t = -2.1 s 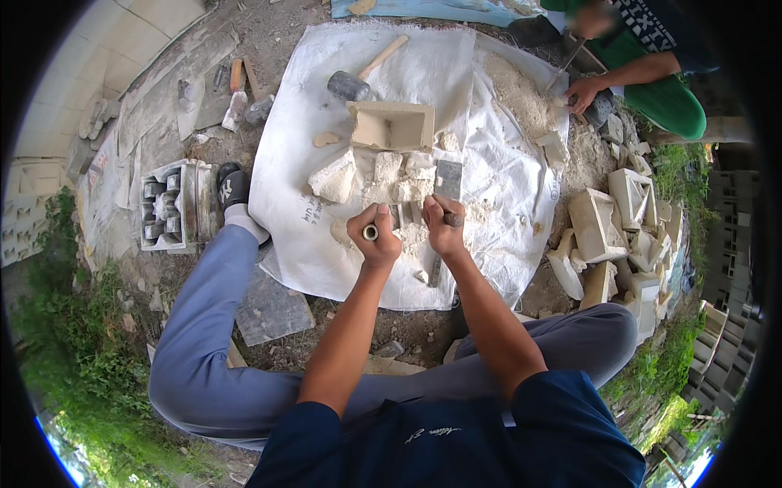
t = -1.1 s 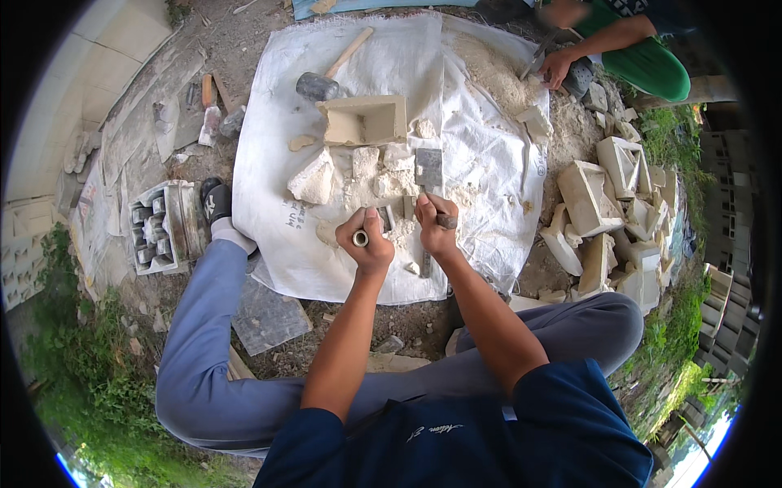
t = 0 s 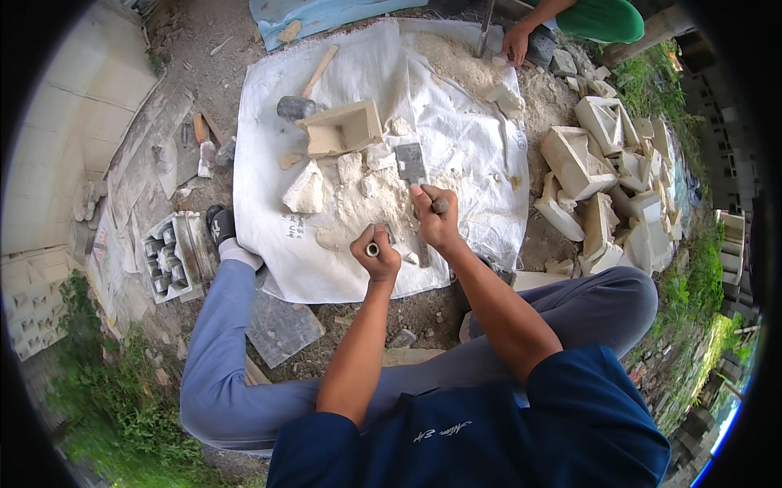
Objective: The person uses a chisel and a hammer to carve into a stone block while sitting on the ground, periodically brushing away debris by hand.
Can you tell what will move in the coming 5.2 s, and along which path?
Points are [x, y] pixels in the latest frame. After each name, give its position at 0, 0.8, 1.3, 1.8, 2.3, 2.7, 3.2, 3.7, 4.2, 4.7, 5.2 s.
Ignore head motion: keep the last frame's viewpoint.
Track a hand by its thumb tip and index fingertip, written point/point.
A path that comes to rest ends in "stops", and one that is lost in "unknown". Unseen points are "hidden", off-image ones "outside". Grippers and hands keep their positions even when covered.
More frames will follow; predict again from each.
hammer with metal pipe handle: [381, 239] [371, 218] [376, 213] [396, 212] [398, 216] [401, 215] [402, 228] [411, 225] [404, 229] [398, 225] [399, 226]
wide flat-bladed chisel: [430, 206] [437, 191] [472, 181] [479, 182] [479, 184] [477, 183] [477, 185] stops
left hand: [376, 225]/[378, 244] [355, 205]/[352, 207] [367, 203]/[355, 202] [385, 199]/[385, 222] [385, 203]/[381, 205] [393, 206]/[388, 215] [392, 219]/[386, 221] [398, 217]/[391, 219] [396, 224]/[389, 222] [386, 218]/[379, 215] [393, 221]/[385, 218]
right hand: [414, 192]/[424, 215] [432, 168]/[435, 194] [492, 150]/[488, 176] [504, 154]/[500, 175] [504, 157]/[500, 175] [506, 160]/[501, 178] [501, 158]/[497, 174] [512, 167]/[506, 182] [509, 163]/[504, 180] [512, 172]/[506, 185] [512, 169]/[508, 185]

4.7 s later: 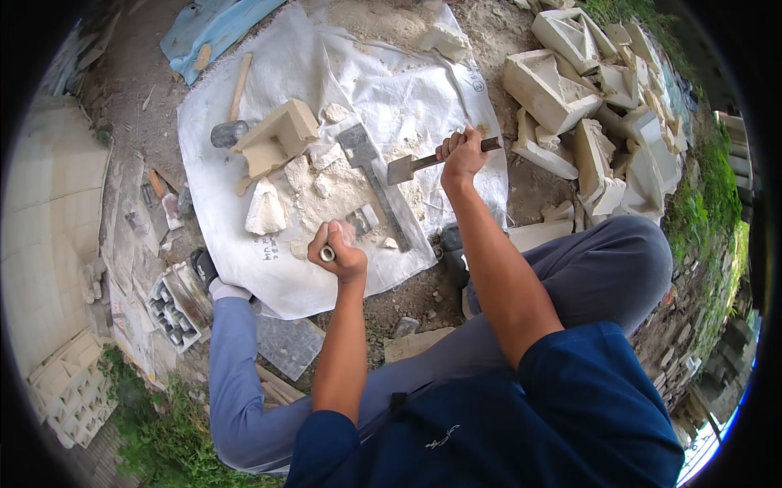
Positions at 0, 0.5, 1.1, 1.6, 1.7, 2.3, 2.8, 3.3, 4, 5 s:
hammer with metal pipe handle: [351, 231] [354, 229] [352, 228] [347, 220] [354, 223] [347, 245] [332, 258] [332, 258] [324, 264] [354, 247]
left hand: [336, 228]/[327, 227] [348, 225]/[336, 226] [367, 221]/[352, 220] [315, 268]/[298, 258] [304, 283]/[286, 273] [318, 267]/[314, 265] [307, 270]/[305, 266] [313, 266]/[311, 262] stops
right hand: [467, 126]/[463, 143] [466, 122]/[465, 143] [400, 143]/[394, 142] [326, 217]/[349, 225] [333, 214]/[355, 225] [339, 232]/[365, 245] [327, 245]/[359, 256] [326, 249]/[365, 257] [317, 257]/[356, 260] [351, 240]/[377, 248]

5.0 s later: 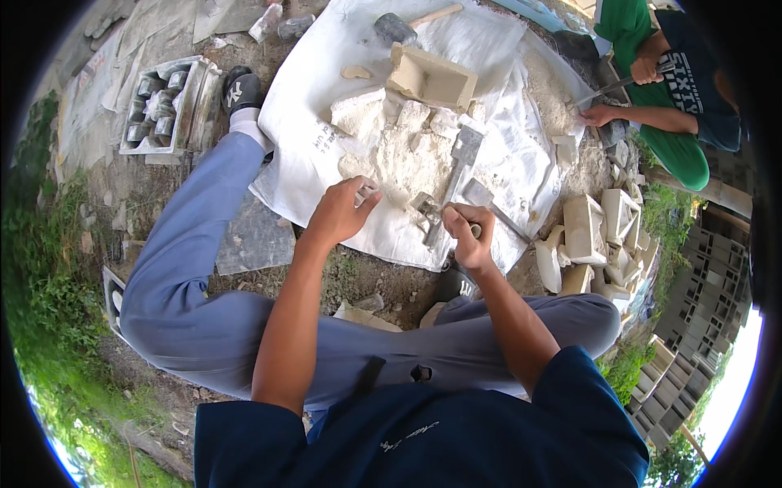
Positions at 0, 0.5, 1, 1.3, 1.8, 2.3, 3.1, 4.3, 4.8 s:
right hand: [449, 210]/[456, 231] [447, 207]/[451, 224] [445, 210]/[454, 231] [441, 213]/[450, 231] [438, 213]/[449, 229] [442, 210]/[453, 227] [463, 204]/[467, 235] [471, 196]/[464, 228] [447, 202]/[452, 228]

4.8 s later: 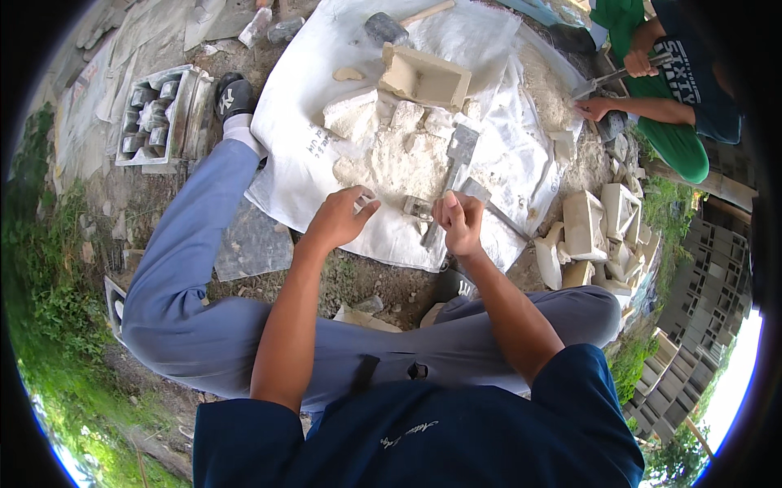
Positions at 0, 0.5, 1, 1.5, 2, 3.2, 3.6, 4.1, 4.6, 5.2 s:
hammer with metal pipe handle: [430, 210] [436, 205] [439, 196] [442, 195] [436, 192] [417, 200] [435, 194] [442, 185] [435, 173] [417, 144]
left hand: [377, 203]/[367, 201] [373, 205]/[364, 200] [375, 202]/[363, 200] [373, 202]/[363, 200] [370, 204]/[361, 201] [365, 199]/[357, 185] [364, 200]/[357, 187] [366, 202]/[361, 189] [360, 198]/[353, 188] [337, 213]/[317, 229]
right hand: [443, 204]/[449, 229] [437, 190]/[443, 216] [447, 171]/[449, 203] [447, 177]/[452, 206] [437, 178]/[444, 205] [415, 186]/[423, 211] [437, 175]/[442, 205] [447, 161]/[453, 191] [439, 147]/[445, 176] [418, 106]/[427, 140]

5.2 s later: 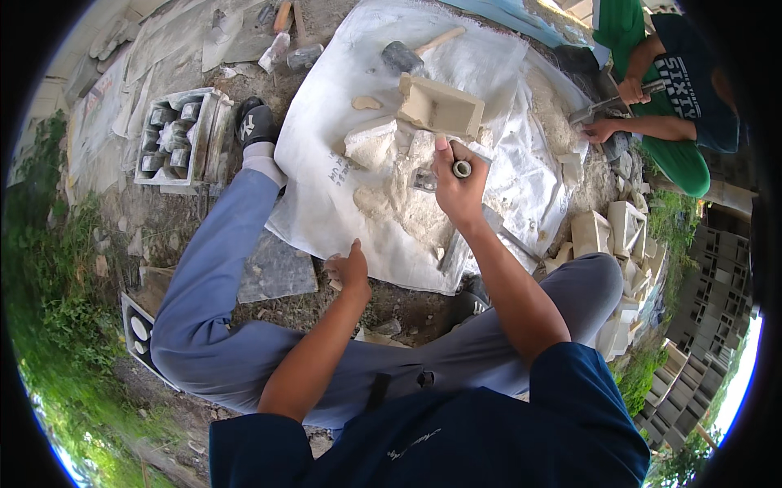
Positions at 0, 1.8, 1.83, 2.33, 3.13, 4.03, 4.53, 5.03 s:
hammer with metal pipe handle: [437, 177] [416, 174] [417, 176] [410, 188] [416, 184] [413, 208] [391, 196] [382, 186]
white woven sack sheet: [429, 149] [447, 152] [448, 152] [442, 153] [444, 164] hidden hidden hidden
left hand: [356, 239]/[336, 254] [319, 198]/[299, 183] [312, 202]/[295, 186] [290, 193]/[288, 184] [224, 90]/[230, 76] unknown
right hand: [438, 141]/[446, 173] [398, 154]/[411, 174] [394, 155]/[408, 176] [400, 167]/[408, 187] [404, 162]/[410, 181] [393, 181]/[403, 210] [370, 171]/[385, 200] [361, 156]/[378, 187]

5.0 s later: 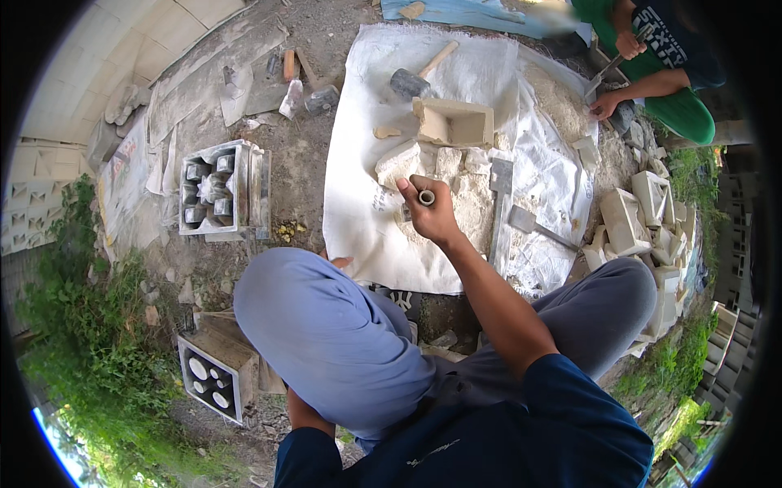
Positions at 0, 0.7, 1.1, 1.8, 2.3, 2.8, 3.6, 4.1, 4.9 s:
hammer with metal pipe handle: [417, 204] [418, 202] [443, 197] [461, 181] [451, 177] [432, 160] [469, 184] [473, 200] [500, 186]
right hand: [393, 180]/[414, 205] [399, 179]/[418, 204] [433, 174]/[446, 195] [453, 156]/[458, 178] [443, 149]/[448, 174] [425, 133]/[437, 159] [474, 154]/[475, 179] [476, 170]/[481, 194] [503, 151]/[501, 181]

